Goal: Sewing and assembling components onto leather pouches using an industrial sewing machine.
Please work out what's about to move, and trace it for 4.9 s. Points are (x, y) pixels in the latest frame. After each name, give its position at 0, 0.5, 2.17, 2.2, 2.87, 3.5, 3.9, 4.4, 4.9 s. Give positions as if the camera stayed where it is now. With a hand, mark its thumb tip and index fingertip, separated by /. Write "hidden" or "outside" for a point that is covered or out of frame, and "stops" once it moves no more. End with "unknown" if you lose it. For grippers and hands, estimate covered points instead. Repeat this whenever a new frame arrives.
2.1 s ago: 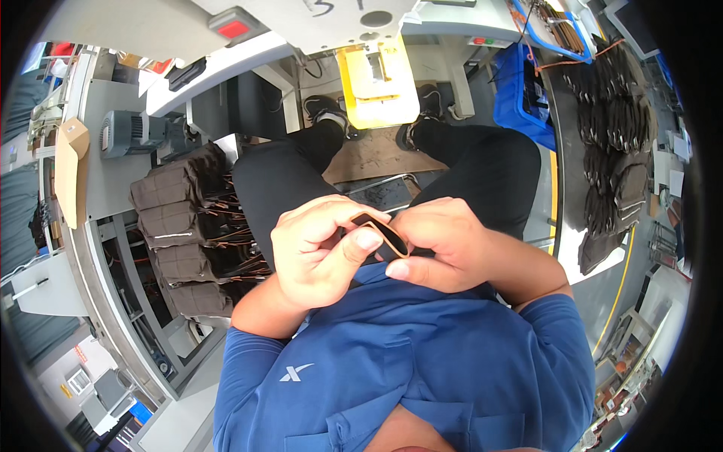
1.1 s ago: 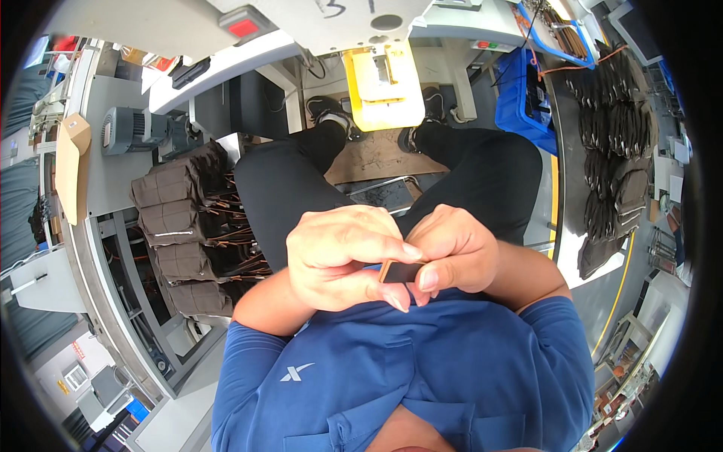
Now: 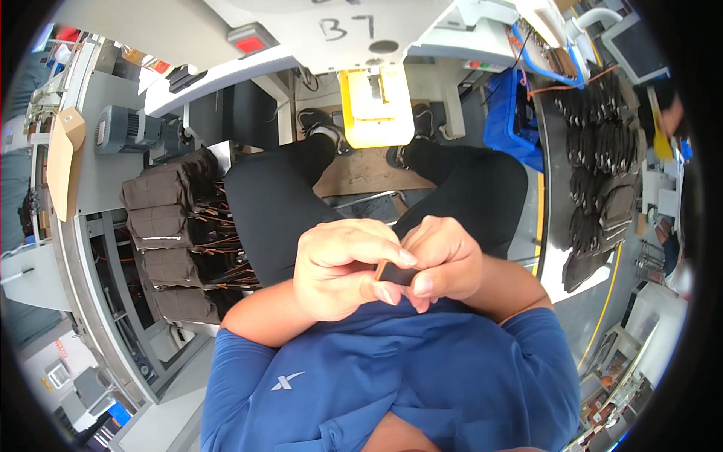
short black strap tab: (396, 272) (405, 216) hidden hidden (405, 72) stops
left hand: (393, 317)/(405, 265) (405, 257)/(388, 218) (395, 158)/(385, 112) (395, 159)/(385, 111) (360, 168)/(346, 93) (351, 148)/(344, 75) (352, 149)/(348, 101) (361, 155)/(353, 132) (366, 164)/(359, 132)
right hand: (406, 292)/(419, 304) (413, 223)/(403, 203) (393, 76)/(402, 70) (398, 80)/(408, 74) (425, 120)/(412, 96) (402, 141)/(379, 121) (495, 90)/(490, 82) (529, 43)/(528, 40) (540, 52)/(542, 50)

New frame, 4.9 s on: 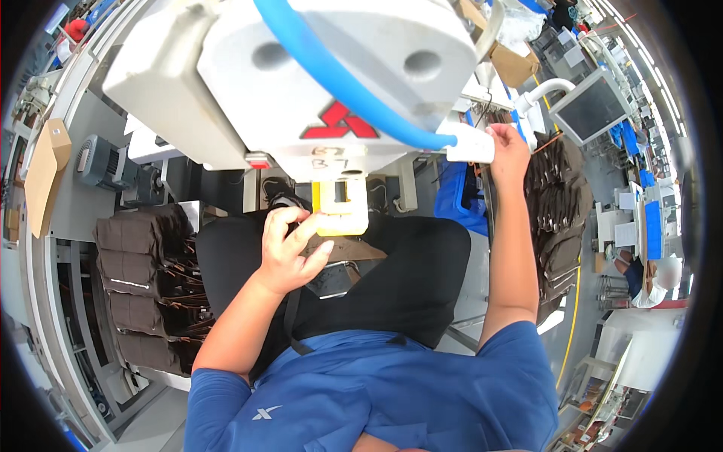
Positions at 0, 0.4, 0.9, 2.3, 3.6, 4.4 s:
short black strap tab: (340, 191) (340, 191) (336, 168) (340, 179) stops
brown leather strap with metal ring: (490, 122) (353, 111) hidden hidden hidden hidden
dark brown zippered pouch: (561, 250) (561, 250) (561, 250) (566, 254) (402, 335) (366, 357)
left hand: (324, 242)/(320, 215) (309, 234)/(301, 204) (309, 234)/(301, 205) (296, 233)/(287, 197) (348, 373)/(343, 346) (282, 392)/(329, 393)
right hand: (486, 131)/(489, 128) (360, 127)/(361, 113) (324, 127)/(319, 103) (561, 273)/(561, 278) (402, 283)/(408, 285) (336, 324)/(373, 300)

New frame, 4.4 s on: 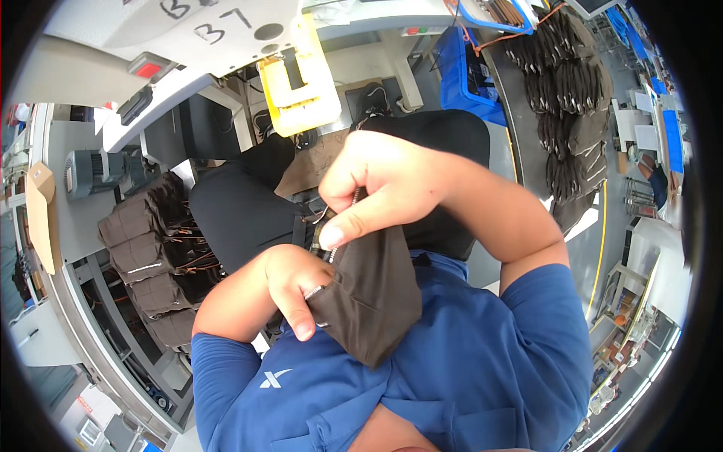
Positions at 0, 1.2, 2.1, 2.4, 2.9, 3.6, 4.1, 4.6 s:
dark brown zippered pouch: (367, 288) (367, 254) (390, 288) (384, 281) (423, 306) (318, 208) (282, 119) (286, 77)
left hand: (294, 341)/(350, 332) (341, 328)/(388, 296) unknown
right hand: (331, 248)/(374, 209) (369, 238)/(401, 211) (298, 291)/(350, 250) (306, 268)/(354, 217) (384, 313)/(375, 274) (354, 171)/(348, 147) (342, 99)/(352, 104) (326, 63)/(347, 77)

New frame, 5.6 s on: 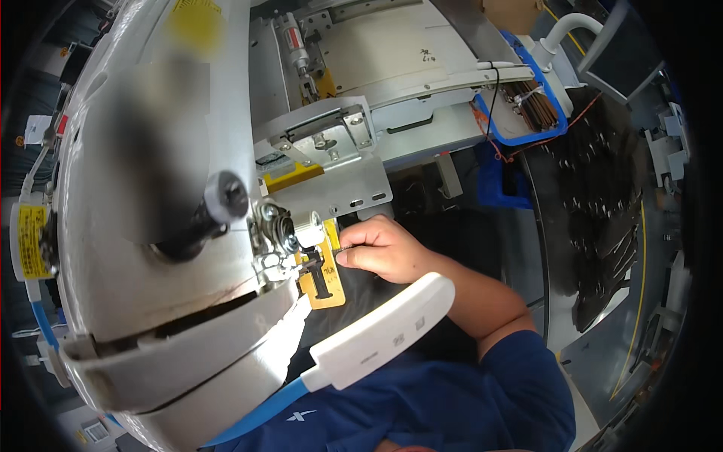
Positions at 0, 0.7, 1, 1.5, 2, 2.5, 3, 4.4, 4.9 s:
dark brown zippered pouch: (352, 296) (347, 321) (349, 326) (352, 321) (354, 321) (350, 335) (332, 351) (337, 272) (343, 297)
left hand: (301, 223)/(314, 212) (283, 281)/(297, 277) (284, 279)/(296, 285) (287, 277)/(298, 285) (278, 283)/(291, 288) (263, 278)/(277, 276) (264, 315)/(279, 308) (232, 281)/(236, 253) (241, 269)/(243, 240)
right hand: (339, 258)/(343, 261) (340, 272)/(332, 271) (341, 274)/(338, 274) (342, 273)/(343, 275) (346, 275)/(347, 278) (349, 293)/(357, 289) (347, 312)/(350, 310) (347, 263)/(350, 260) (343, 261)/(346, 260)

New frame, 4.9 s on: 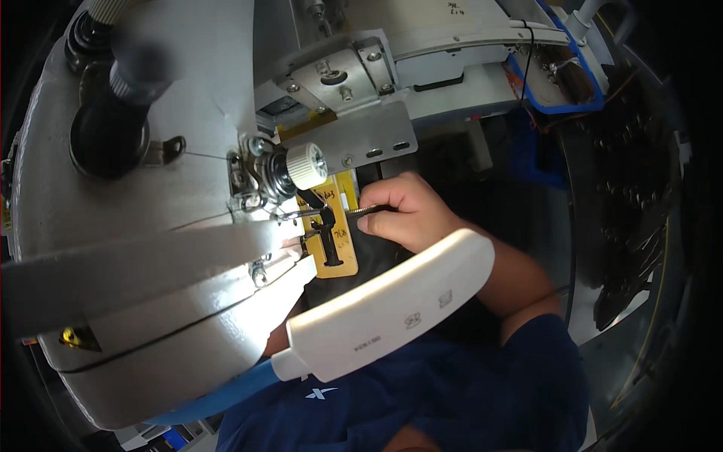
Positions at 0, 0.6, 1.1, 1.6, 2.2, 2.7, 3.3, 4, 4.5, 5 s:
dark brown zippered pouch: (361, 266) (375, 277) (373, 287) (370, 298) (376, 294) (380, 290) (376, 295) (361, 265) (370, 266) (366, 268)
left hand: (256, 231)/(260, 201) (254, 208)/(256, 178) (247, 212)/(244, 186) (254, 225)/(250, 200) (259, 229)/(252, 204) (267, 228)/(257, 204) (291, 228)/(276, 203) (343, 273)/(330, 297) (338, 278)/(321, 269) (345, 278)/(339, 241)
right hand: (364, 225)/(367, 225) (363, 227)/(366, 229) (364, 237)/(369, 239) (362, 238)/(370, 241) (367, 240)/(371, 245) (366, 237)/(375, 242) (367, 232)/(376, 236) (377, 269)/(411, 283) (395, 249)/(418, 269) (378, 248)/(406, 268)

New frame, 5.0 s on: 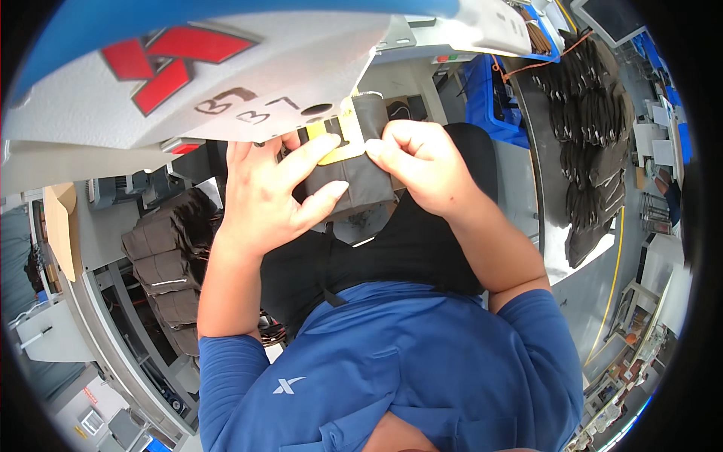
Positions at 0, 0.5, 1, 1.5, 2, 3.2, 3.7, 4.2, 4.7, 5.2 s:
brown leather strap with metal ring: hidden hidden hidden hidden (390, 276) hidden hidden (369, 176) (378, 175) (388, 175)
dark brown zippered pouch: (356, 172) (356, 171) (349, 171) (363, 148) (362, 158) (436, 98) (423, 114) (303, 156) (277, 161) (268, 163)
left hand: (331, 189)/(327, 141) (336, 188)/(331, 137) (349, 216)/(329, 149) (287, 135)/(305, 111) (252, 245)/(303, 226) (323, 171)/(319, 152) (302, 168)/(310, 155) (283, 157)/(284, 161) (286, 150)/(289, 146) (293, 150)/(288, 150)
right hand: (369, 146)/(396, 171) (370, 151)/(396, 179) (379, 176)/(405, 192) (396, 86)/(366, 99) (519, 154)/(451, 127) (394, 137)/(379, 124) (393, 143)/(373, 128) (410, 127)/(388, 111) (405, 112)/(384, 91) (403, 100)/(384, 89)

